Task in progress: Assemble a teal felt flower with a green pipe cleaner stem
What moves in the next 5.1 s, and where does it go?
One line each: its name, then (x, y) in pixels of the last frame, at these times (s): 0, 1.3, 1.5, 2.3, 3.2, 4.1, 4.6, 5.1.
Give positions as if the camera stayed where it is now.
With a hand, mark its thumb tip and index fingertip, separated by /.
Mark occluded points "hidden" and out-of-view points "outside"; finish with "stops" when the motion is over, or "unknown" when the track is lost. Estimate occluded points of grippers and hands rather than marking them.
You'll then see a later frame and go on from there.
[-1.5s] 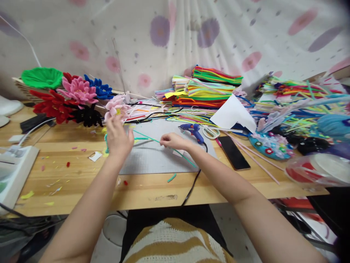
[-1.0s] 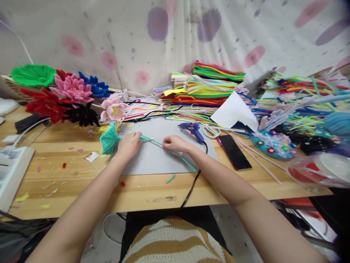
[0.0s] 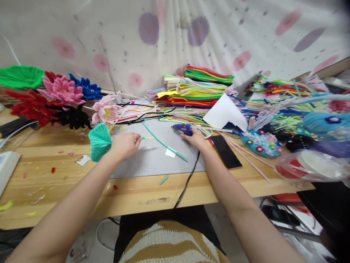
teal flower with stem: (100, 142) (108, 140) (107, 139) (108, 139) (109, 139) (106, 138) (90, 143) (97, 156)
blue hot glue gun: (184, 129) (169, 140) (169, 140) (168, 141) (168, 140) (172, 137) (185, 128) (185, 132)
left hand: (140, 138)/(138, 140) (145, 143)/(141, 145) (145, 142)/(141, 144) (145, 142)/(141, 144) (146, 143)/(142, 145) (144, 142)/(140, 145) (133, 137)/(132, 141) (136, 138)/(136, 144)
right hand: (181, 135)/(186, 132) (167, 146)/(166, 143) (167, 146)/(166, 143) (166, 147)/(165, 143) (166, 146)/(165, 142) (170, 142)/(170, 141) (181, 132)/(184, 133) (186, 143)/(193, 140)

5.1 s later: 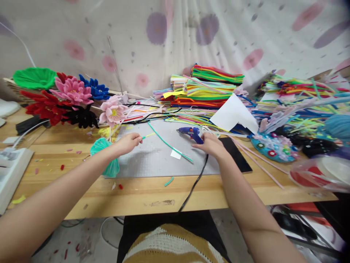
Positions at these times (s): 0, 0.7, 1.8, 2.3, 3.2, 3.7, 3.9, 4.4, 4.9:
teal flower with stem: (104, 155) (98, 152) (109, 147) (108, 147) (108, 147) (108, 147) (107, 147) (103, 146) (102, 151)
blue hot glue gun: (191, 133) (192, 133) (171, 137) (170, 138) (170, 139) (171, 139) (174, 138) (189, 129) (189, 133)
left hand: (142, 138)/(141, 144) (141, 146)/(138, 152) (146, 134)/(146, 140) (146, 135)/(146, 141) (145, 136)/(145, 142) (146, 136)/(145, 142) (145, 136)/(144, 142) (142, 139)/(141, 144) (142, 138)/(142, 142)
right hand: (192, 144)/(200, 141) (191, 144)/(199, 144) (168, 144)/(169, 141) (166, 144)/(168, 143) (166, 144)/(169, 142) (167, 144)/(169, 142) (170, 144)/(171, 141) (187, 133)/(192, 132) (182, 156)/(182, 154)

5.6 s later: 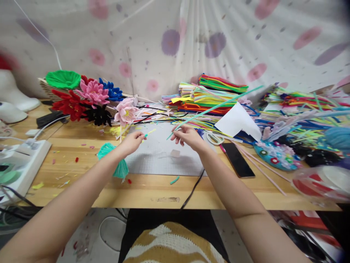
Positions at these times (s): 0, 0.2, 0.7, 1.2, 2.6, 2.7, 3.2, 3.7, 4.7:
teal flower with stem: (112, 159) (125, 165) (146, 171) (152, 171) (129, 133) (129, 132) (158, 121) (173, 121) (163, 113)
long teal-green pipe cleaner: (213, 109) (204, 129) (189, 159) (192, 156) (164, 128) (168, 126) (189, 131) (172, 123) (165, 120)
left hand: (145, 136)/(146, 140) (141, 130)/(142, 133) (151, 133)/(153, 132) (154, 134)/(156, 132) (157, 156)/(158, 148) (155, 156)/(158, 149) (161, 149)/(168, 141) (156, 146)/(159, 149) (152, 144)/(157, 144)
right hand: (173, 133)/(173, 132) (171, 128)/(169, 124) (169, 132)/(166, 130) (168, 132)/(167, 132) (157, 155)/(155, 156) (157, 153)/(154, 155) (160, 150)/(158, 151) (164, 141)/(164, 142) (161, 130)/(162, 132)

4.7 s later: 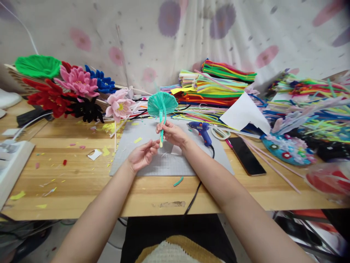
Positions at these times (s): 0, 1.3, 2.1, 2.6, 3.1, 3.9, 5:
teal flower with stem: (162, 105) (167, 111) (168, 111) (168, 111) (168, 111) (168, 111) (170, 107)
long teal-green pipe cleaner: (165, 113) (199, 92) (174, 102) (175, 100) (175, 99) (175, 99) (132, 124)
left hand: (151, 141)/(156, 141) (164, 146)/(163, 148) (165, 149)/(164, 147) (167, 146)/(166, 147) (165, 144)/(166, 147) (165, 144)/(165, 148) (157, 140)/(158, 142)
right hand: (160, 125)/(162, 127) (167, 125)/(169, 129) (162, 134)/(165, 136) (162, 134)/(164, 135) (162, 134)/(164, 135) (161, 134)/(165, 135) (145, 124)/(147, 124)

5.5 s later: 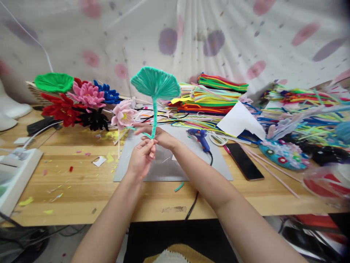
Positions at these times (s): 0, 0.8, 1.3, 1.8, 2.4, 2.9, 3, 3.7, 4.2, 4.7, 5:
teal flower with stem: (155, 85) (180, 116) (179, 106) (165, 95) (141, 106) (123, 139) (125, 139) (125, 155) (118, 156) (114, 157) (108, 158)
long teal-green pipe cleaner: (137, 131) (207, 123) (129, 98) (114, 135) (158, 144) (152, 185) (167, 192) (184, 151) (199, 137) (190, 139) (192, 142)
left hand: (154, 140)/(155, 142) (150, 141)/(151, 144) (150, 143)/(150, 146) (157, 141)/(155, 143) (162, 144)/(154, 152) (162, 147)/(162, 135) (163, 149)/(164, 136) (162, 137)/(159, 143) (159, 143)/(157, 148) (159, 151)/(153, 156) (153, 146)/(150, 152)
right hand: (143, 139)/(138, 135) (157, 135)/(159, 139) (132, 128)/(133, 125) (152, 135)/(149, 134) (160, 136)/(158, 138) (160, 149)/(160, 151) (160, 148)/(161, 150) (164, 141)/(163, 145) (162, 139)/(163, 142) (160, 142)/(159, 144) (158, 149)/(159, 150)

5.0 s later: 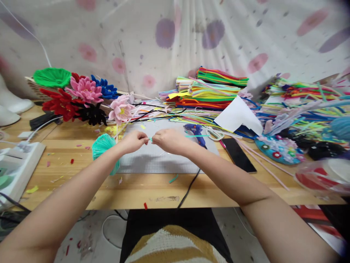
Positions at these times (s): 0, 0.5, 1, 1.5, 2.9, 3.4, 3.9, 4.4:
teal flower with stem: (106, 151) (104, 149) (107, 152) (104, 150) (124, 162) (104, 145) (106, 145) (107, 155)
long teal-green pipe cleaner: (187, 137) (185, 130) (158, 138) (155, 138) (163, 124) (166, 132) (160, 135) (158, 141)
left hand: (149, 140)/(147, 146) (151, 147)/(146, 152) (152, 141)/(148, 146) (150, 137)/(145, 142) (159, 128)/(158, 135) (154, 134)/(153, 136) (157, 145)/(153, 149) (151, 138)/(147, 144)
right hand: (153, 143)/(155, 144) (156, 137)/(155, 138) (160, 137)/(157, 137) (158, 141)/(157, 142) (165, 126)/(163, 128) (163, 132)/(165, 134) (163, 131)/(164, 133) (161, 143)/(163, 145)

